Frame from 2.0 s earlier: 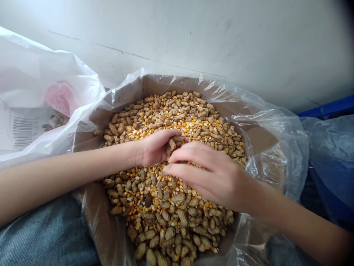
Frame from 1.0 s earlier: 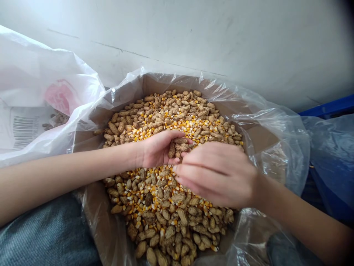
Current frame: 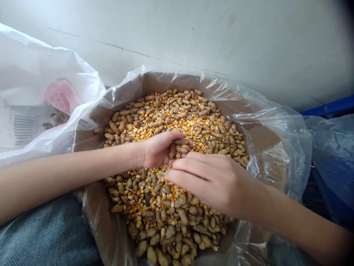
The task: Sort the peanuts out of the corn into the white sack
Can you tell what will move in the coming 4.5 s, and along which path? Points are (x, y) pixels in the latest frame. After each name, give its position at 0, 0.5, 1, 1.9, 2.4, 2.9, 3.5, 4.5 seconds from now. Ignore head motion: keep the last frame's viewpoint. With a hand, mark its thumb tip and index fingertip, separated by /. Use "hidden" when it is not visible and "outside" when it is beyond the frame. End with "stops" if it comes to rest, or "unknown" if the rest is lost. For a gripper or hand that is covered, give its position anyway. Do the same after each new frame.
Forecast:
handful of peanuts in shells: (179, 149) (176, 160) (176, 161) (178, 154) (176, 154) (181, 150) (180, 145) (179, 145)
left hand: (187, 138)/(194, 144) (192, 144)/(197, 150) (192, 146)/(196, 151) (191, 145)/(199, 147) (188, 144)/(191, 145) (189, 139)/(194, 142) (185, 132)/(193, 137) (185, 133)/(193, 138)
right hand: (181, 180)/(174, 182) (184, 160)/(176, 159) (184, 159)/(177, 159) (187, 156)/(181, 155) (179, 159)/(175, 154) (194, 149)/(192, 155) (182, 207)/(173, 195) (159, 234)/(156, 223)

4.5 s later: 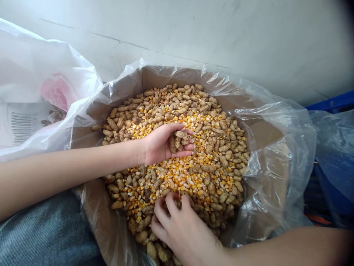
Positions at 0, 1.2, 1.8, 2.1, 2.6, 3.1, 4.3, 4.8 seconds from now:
handful of peanuts in shells: (179, 141) (174, 148) (175, 146) (176, 145) (179, 143) (179, 144) (179, 144) (177, 149)
left hand: (185, 129)/(193, 133) (186, 130)/(184, 139) (187, 130)/(189, 140) (187, 131)/(189, 138) (187, 132)/(193, 137) (187, 133)/(192, 137) (188, 132)/(193, 137) (190, 136)/(192, 143)
right hand: (159, 230)/(156, 219) (189, 146)/(172, 141) (189, 146)/(179, 142) (191, 144)/(180, 142) (198, 135)/(194, 145) (199, 145)/(191, 149) (189, 162)/(179, 154) (186, 163)/(181, 155)

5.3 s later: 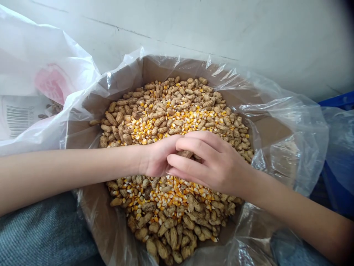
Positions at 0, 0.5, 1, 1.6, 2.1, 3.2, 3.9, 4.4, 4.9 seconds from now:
handful of peanuts in shells: (183, 154) (179, 146) (180, 144) (179, 142) (179, 142) (180, 144) stops
left hand: (194, 148)/(201, 149) (193, 133)/(201, 138) (192, 131)/(199, 137) (192, 130)/(198, 135) (191, 130)/(199, 135) (191, 131)/(197, 136) (193, 133)/(199, 139) stops
right hand: (180, 168)/(171, 166) (168, 193)/(158, 192) (165, 197)/(160, 195) (172, 196)/(167, 197) (179, 198)/(175, 199) (199, 167)/(192, 163) (200, 166)/(186, 158) (206, 148)/(203, 146) (214, 151)/(209, 148)

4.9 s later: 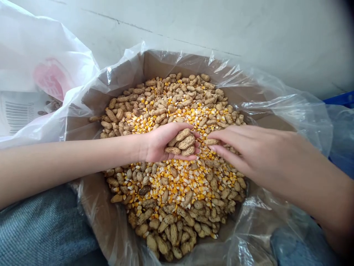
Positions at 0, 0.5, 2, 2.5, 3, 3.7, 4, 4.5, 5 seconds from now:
left hand: (194, 129)/(203, 136) (192, 128)/(196, 135) (195, 131)/(202, 138) (195, 131)/(204, 138) stops
right hand: (216, 149)/(211, 145) (189, 152)/(177, 138) (207, 146)/(196, 135) (210, 142)/(201, 137) (208, 165)/(211, 159) (204, 156)/(205, 157) (212, 146)/(207, 144) (195, 166)/(200, 163) (194, 169)/(193, 168)

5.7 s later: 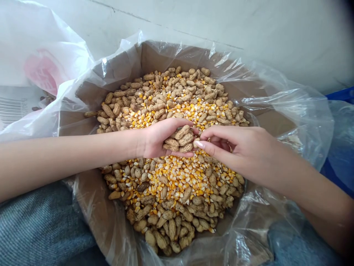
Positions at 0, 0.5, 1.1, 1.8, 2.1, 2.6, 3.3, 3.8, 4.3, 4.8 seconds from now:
left hand: (196, 127)/(202, 133) (195, 127)/(204, 132) (197, 126)/(203, 132) (196, 123)/(203, 131) (194, 123)/(205, 130) (190, 120)/(204, 132) (191, 119)/(204, 132) (192, 122)/(193, 133) (192, 123)/(195, 131) (193, 121)/(200, 132)
right hand: (205, 143)/(205, 144) (206, 157)/(213, 160) (212, 147)/(215, 148) (196, 136)/(184, 129) (196, 138)/(183, 129) (201, 198)/(201, 199) (190, 187)/(192, 189) (191, 148)/(184, 142) (187, 151)/(179, 143) (190, 154)/(178, 144)

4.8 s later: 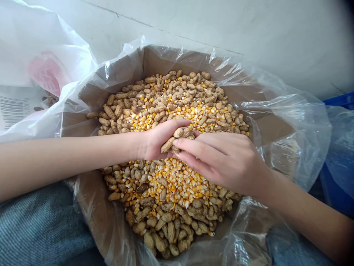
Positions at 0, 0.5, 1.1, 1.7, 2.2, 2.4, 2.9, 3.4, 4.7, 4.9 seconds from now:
handful of peanuts in shells: (177, 141) (181, 142) (178, 142) (179, 142) (182, 136) (175, 122) (60, 64) (24, 108) stops
left hand: (193, 124)/(200, 135) (192, 123)/(204, 135) (191, 125)/(197, 136) (190, 122)/(197, 136) (190, 117)/(199, 129) (184, 101)/(199, 111) (0, 6)/outside unknown
right hand: (190, 157)/(179, 147) (173, 183)/(168, 184) (196, 154)/(186, 140) (193, 153)/(184, 140) (209, 147)/(201, 130) (228, 135)/(224, 116) (207, 142)/(199, 130) (202, 147)/(189, 139) (204, 119)/(201, 102) (209, 118)/(204, 101)

